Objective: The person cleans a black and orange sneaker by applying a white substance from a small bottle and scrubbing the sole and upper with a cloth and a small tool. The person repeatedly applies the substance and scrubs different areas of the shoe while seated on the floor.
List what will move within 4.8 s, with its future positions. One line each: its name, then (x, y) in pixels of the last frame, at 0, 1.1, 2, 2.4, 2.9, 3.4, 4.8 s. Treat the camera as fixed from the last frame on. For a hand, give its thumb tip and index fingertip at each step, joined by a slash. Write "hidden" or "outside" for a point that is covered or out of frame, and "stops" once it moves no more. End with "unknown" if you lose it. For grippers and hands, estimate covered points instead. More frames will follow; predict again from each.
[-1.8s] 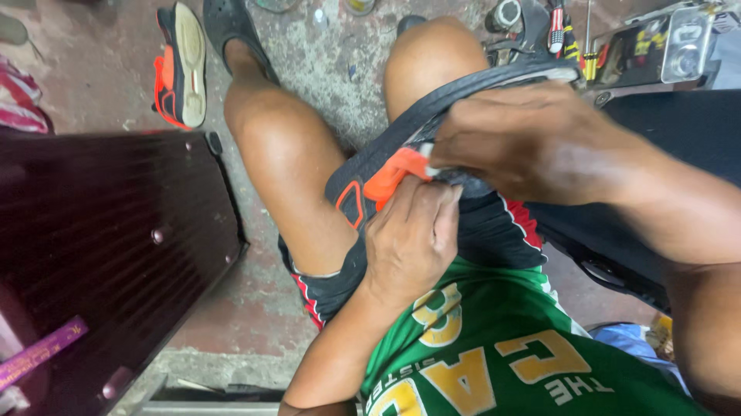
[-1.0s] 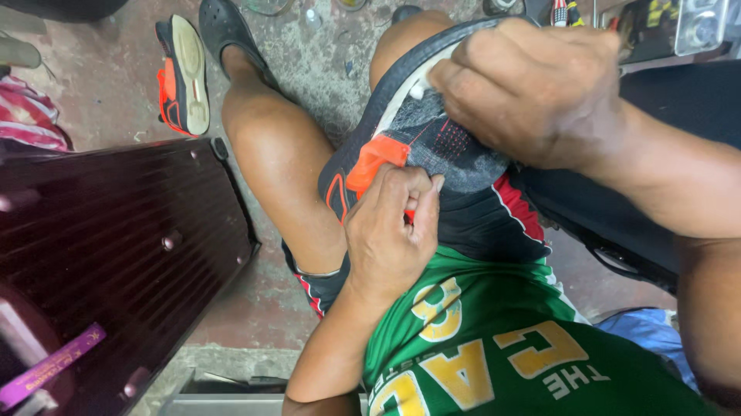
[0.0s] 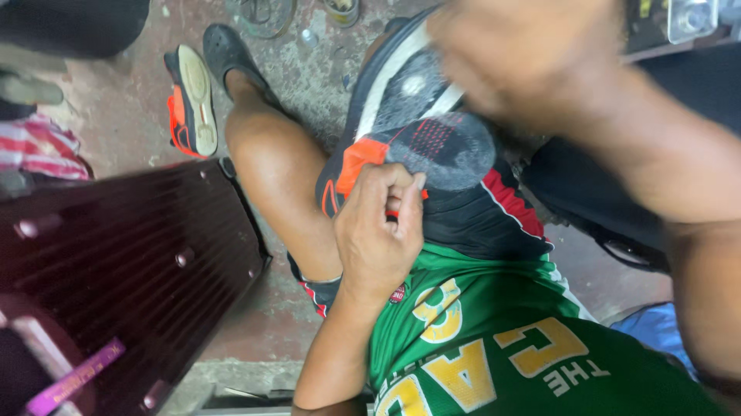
black and orange sneaker: (399, 127) (427, 119) (412, 113) (422, 116) (417, 117) (416, 115) (426, 108)
small white cloth wad: hidden (449, 111) (445, 108) (461, 113) (440, 128) (433, 194) (400, 200)
left hand: (420, 175)/(405, 180) (450, 167)/(399, 146) (399, 169)/(363, 107) (407, 175)/(373, 112) (394, 160)/(368, 111) (379, 148)/(360, 102) (391, 140)/(371, 94)
right hand: (440, 58)/(429, 38) (480, 117)/(464, 97) (471, 137)/(455, 119) (491, 129)/(477, 114) (461, 155)/(460, 144) (441, 198)/(438, 190) (429, 200)/(421, 187)

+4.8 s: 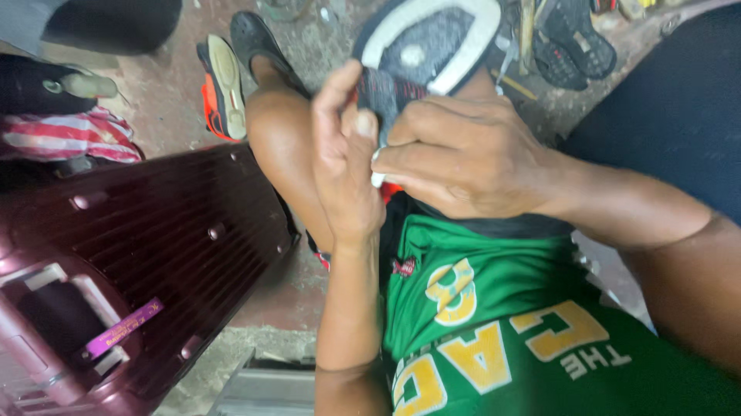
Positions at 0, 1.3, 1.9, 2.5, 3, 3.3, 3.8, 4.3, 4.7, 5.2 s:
black and orange sneaker: (405, 83) (389, 83) (384, 80) (389, 80) (393, 82) (388, 81) (385, 112) (381, 105) (384, 107) (371, 132)
small white cloth wad: (377, 176) (399, 177) (403, 158) (380, 164) (398, 153) (393, 168) (371, 109) (376, 164) (392, 123) hidden
left hand: (369, 117)/(352, 73) (329, 113)/(345, 91) (335, 99)/(341, 89) (330, 117)/(347, 93) (343, 129)/(352, 96) (345, 134)/(337, 90) (408, 160)/(337, 102) (406, 169)/(323, 102) (409, 168)/(329, 113) (429, 184)/(389, 160)
right hand: (408, 176)/(396, 162) (420, 173)/(406, 168) (421, 171)/(411, 163) (395, 156)/(395, 143) (412, 144)/(401, 139) (400, 161)/(393, 149) (401, 126)/(392, 113) (397, 156)/(376, 143) (397, 127)/(387, 115) (410, 129)/(381, 107)

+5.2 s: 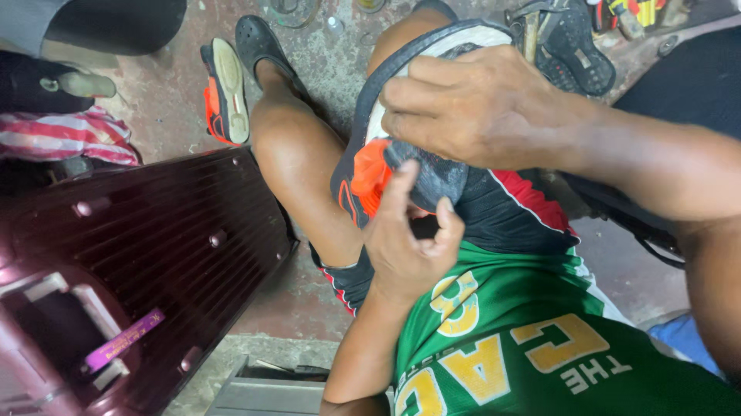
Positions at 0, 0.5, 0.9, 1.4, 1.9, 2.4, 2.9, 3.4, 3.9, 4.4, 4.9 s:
black and orange sneaker: (388, 144) (376, 158) (381, 148) (411, 137) (406, 114) (400, 110) (395, 130) (398, 124) (428, 128) (317, 123) (269, 145)
small white cloth wad: hidden hidden hidden outside (440, 93) (456, 40) (490, 58) (525, 77) (560, 97) (504, 127) (414, 181)
left hand: (442, 198)/(405, 174) (459, 193)/(440, 172) (457, 194)/(437, 168) (448, 198)/(432, 171) (417, 195)/(400, 162) (412, 190)/(396, 155) (415, 192)/(403, 149) (415, 190)/(403, 144) (440, 213)/(369, 162) (329, 188)/(299, 121) (260, 206)/(255, 130)
right hand: (429, 144)/(400, 121) (414, 150)/(370, 148) (409, 128)/(400, 118) (579, 14)/(539, 6) (468, 120)/(449, 95) (472, 56)/(474, 44) (402, 89)/(398, 68) (408, 62)/(410, 58) (569, 92)/(576, 88) (515, 130)/(513, 118) (421, 176)/(409, 166)

